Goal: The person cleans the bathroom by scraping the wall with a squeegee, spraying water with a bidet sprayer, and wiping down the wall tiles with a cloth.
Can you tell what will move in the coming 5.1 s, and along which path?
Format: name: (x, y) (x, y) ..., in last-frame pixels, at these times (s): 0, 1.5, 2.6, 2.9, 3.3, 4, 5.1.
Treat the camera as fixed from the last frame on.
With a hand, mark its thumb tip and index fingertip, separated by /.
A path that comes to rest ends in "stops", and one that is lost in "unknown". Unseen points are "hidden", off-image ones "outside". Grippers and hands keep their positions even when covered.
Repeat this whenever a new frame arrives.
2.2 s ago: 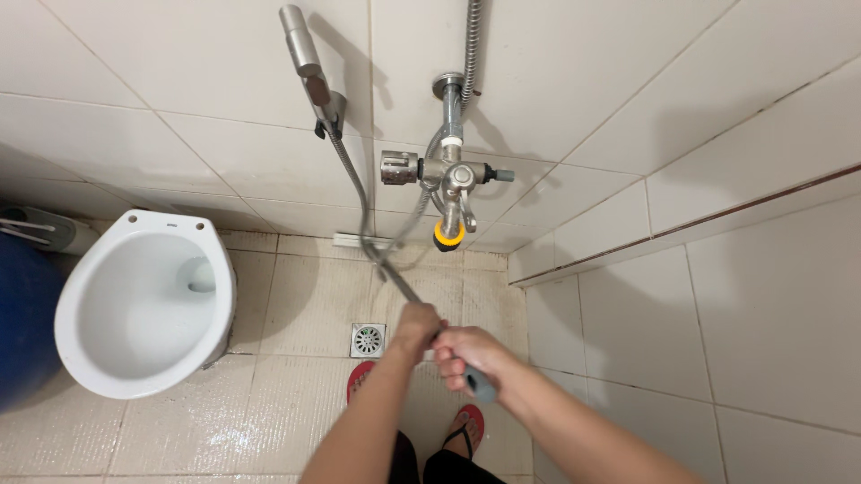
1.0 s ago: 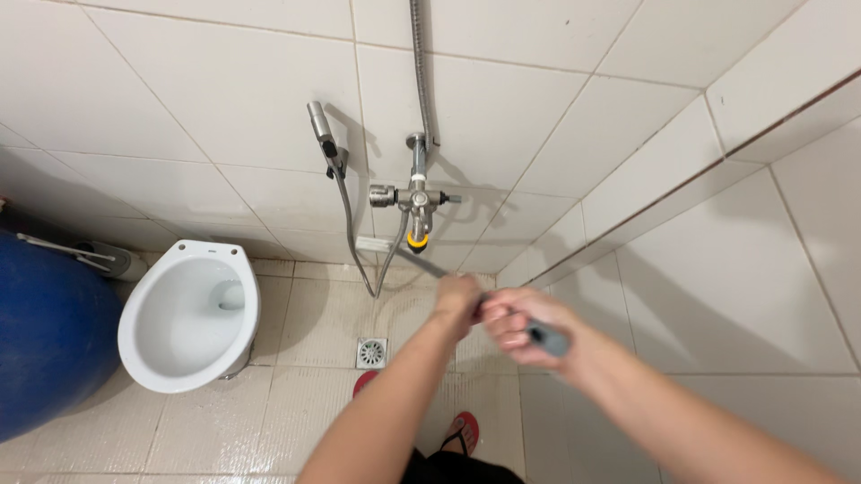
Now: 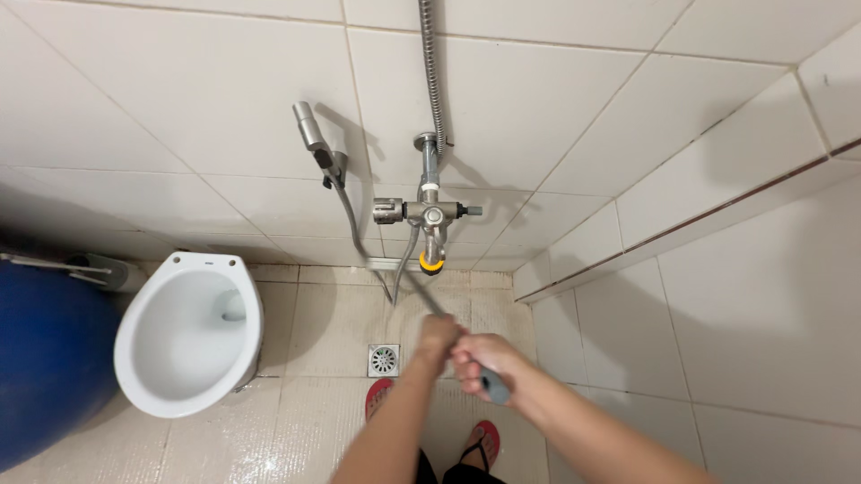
long-handled squeegee with white head: (433, 307) (343, 338) (216, 364) (71, 372) (246, 367) (184, 388) (156, 350)
left hand: (461, 322)/(465, 331) (236, 299)/(244, 306) (269, 373)/(286, 401) (172, 379)/(180, 390) (316, 373)/(321, 379) (269, 384)/(277, 397) (270, 339)/(280, 346)
right hand: (456, 347)/(468, 354) (352, 333)/(358, 337) (190, 449)/(177, 474) outside outside outside (148, 476)/outside

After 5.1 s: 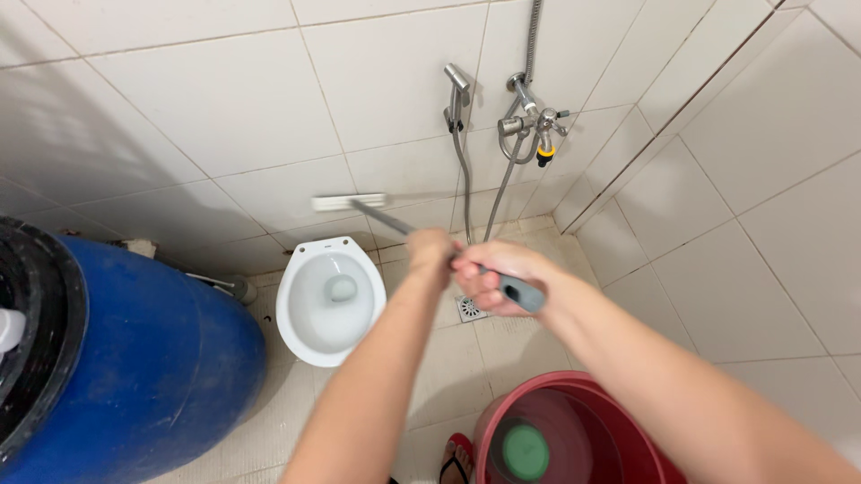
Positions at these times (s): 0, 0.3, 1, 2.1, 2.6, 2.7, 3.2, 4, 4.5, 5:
long-handled squeegee with white head: (406, 230) (478, 228) (480, 236) (490, 240) (411, 257) (458, 244) (397, 259) (391, 243) (351, 239) (244, 252)
left hand: (451, 237)/(460, 239) (518, 245)/(522, 254) (491, 253)/(501, 259) (516, 260)/(523, 262) (453, 274)/(460, 278) (484, 270)/(487, 274) (433, 281)/(439, 283) (426, 266)/(434, 272) (389, 258)/(400, 259) (306, 268)/(313, 269)
right hand: (462, 261)/(478, 265) (522, 263)/(536, 271) (508, 274)/(519, 285) (513, 283)/(509, 279) (441, 295)/(443, 296) (473, 287)/(473, 289) (428, 289)/(430, 288) (398, 276)/(405, 280) (357, 271)/(363, 262) (254, 288)/(261, 275)

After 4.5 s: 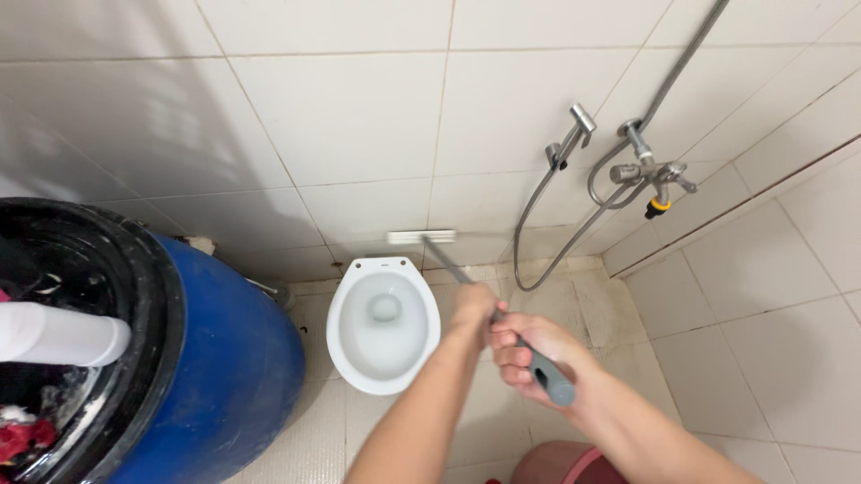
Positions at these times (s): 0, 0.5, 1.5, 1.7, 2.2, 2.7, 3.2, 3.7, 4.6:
long-handled squeegee with white head: (459, 276) (357, 275) (526, 285) (525, 279) (510, 290) (490, 303) (522, 293) (547, 288) (508, 267)
left hand: (480, 294)/(492, 296) (397, 295)/(404, 297) (546, 302)/(555, 307) (556, 298)/(564, 302) (544, 322)/(548, 327) (510, 322)/(516, 330) (510, 321)/(512, 329) (567, 314)/(565, 321) (458, 270)/(444, 273)
right hand: (492, 324)/(497, 315) (385, 331)/(390, 315) (573, 326)/(574, 326) (592, 317)/(595, 319) (561, 325)/(566, 329) (519, 322)/(526, 326) (549, 316)/(551, 319) (577, 318)/(580, 322) (532, 214)/(517, 221)

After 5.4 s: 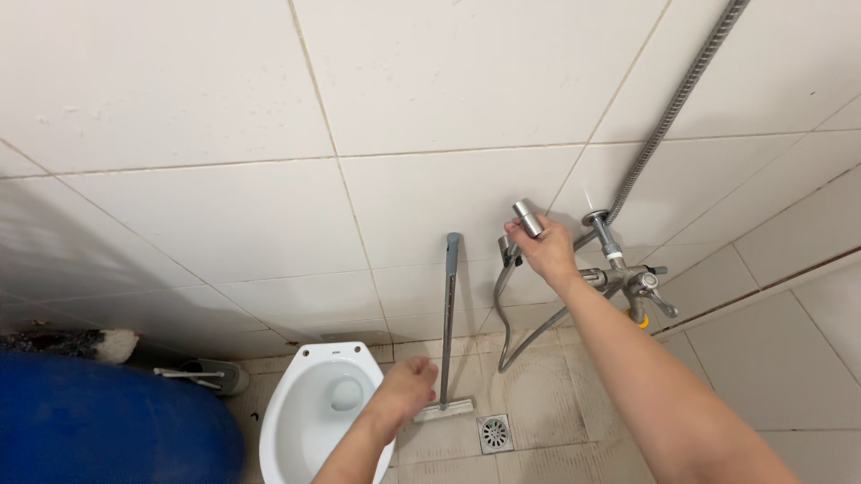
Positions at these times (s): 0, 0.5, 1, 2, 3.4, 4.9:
chrome bidet sprayer with hose: (525, 229) (540, 354) (504, 436) (447, 474) outside outside
left hand: (434, 367)/(427, 365) (544, 412)/(528, 374) outside/(433, 462) outside outside outside
right hand: (508, 231)/(514, 231) (508, 343)/(520, 355) (474, 414)/(504, 445) (402, 459)/(445, 482) outside outside

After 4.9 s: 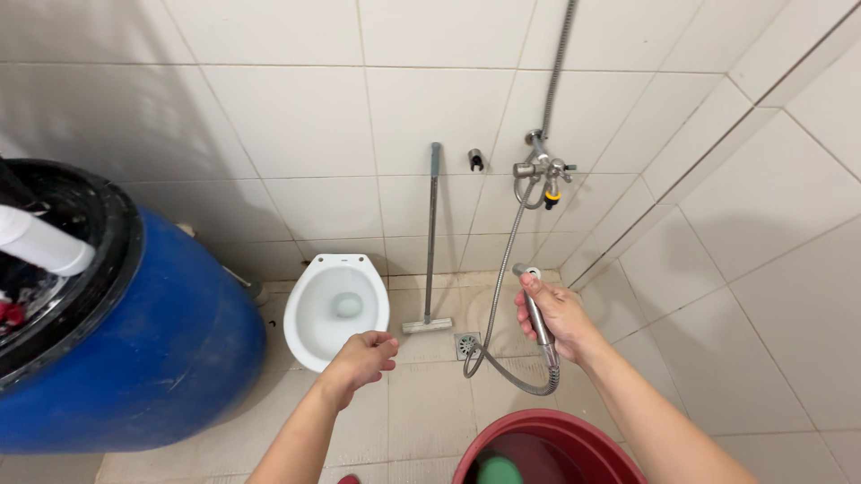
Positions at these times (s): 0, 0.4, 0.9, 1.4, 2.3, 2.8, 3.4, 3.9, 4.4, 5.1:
chrome bidet sprayer with hose: (535, 307) (505, 317) (479, 299) (482, 304) (393, 249) (340, 237) (359, 212) (466, 246) (520, 309) (586, 365)
left hand: (394, 341)/(392, 342) (413, 349)/(408, 345) (375, 362)/(374, 360) (366, 358)/(364, 358) (298, 302)/(301, 308) (278, 294)/(283, 301) (308, 262)/(310, 269) (365, 256)/(366, 263) (351, 287)/(356, 290) (407, 338)/(408, 338)
right hand: (527, 276)/(521, 305) (494, 283)/(489, 309) (470, 270)/(464, 293) (453, 289)/(461, 295) (375, 230)/(379, 245) (309, 230)/(317, 241) (336, 205)/(343, 217) (453, 230)/(453, 245) (522, 280)/(512, 300) (584, 340)/(567, 357)

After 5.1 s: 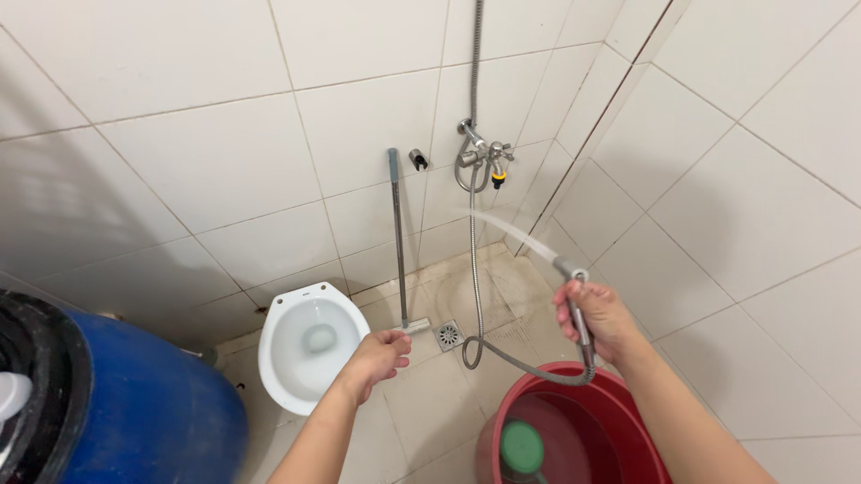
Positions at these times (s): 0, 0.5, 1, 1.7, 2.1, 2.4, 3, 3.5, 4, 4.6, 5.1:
chrome bidet sprayer with hose: (577, 308) (661, 339) (700, 338) (638, 315) (556, 297) (535, 271) (423, 118) (213, 128) (212, 65) (412, 87) (631, 148)
left hand: (409, 340)/(407, 340) (464, 375)/(459, 373) (508, 377)/(500, 376) (466, 378)/(459, 374) (412, 333)/(414, 327) (350, 266)/(358, 255) (161, 225)/(190, 209) (1, 207)/(35, 186) outside (116, 227)/(138, 210) (367, 219)/(378, 211)
right hand: (569, 287)/(558, 307) (647, 314)/(639, 336) (695, 311)/(675, 332) (639, 286)/(619, 305) (554, 271)/(537, 286) (539, 232)/(517, 253) (422, 24)/(369, 118) (141, 17)/(176, 124) outside/(156, 62) outside/(371, 84) (659, 85)/(590, 142)

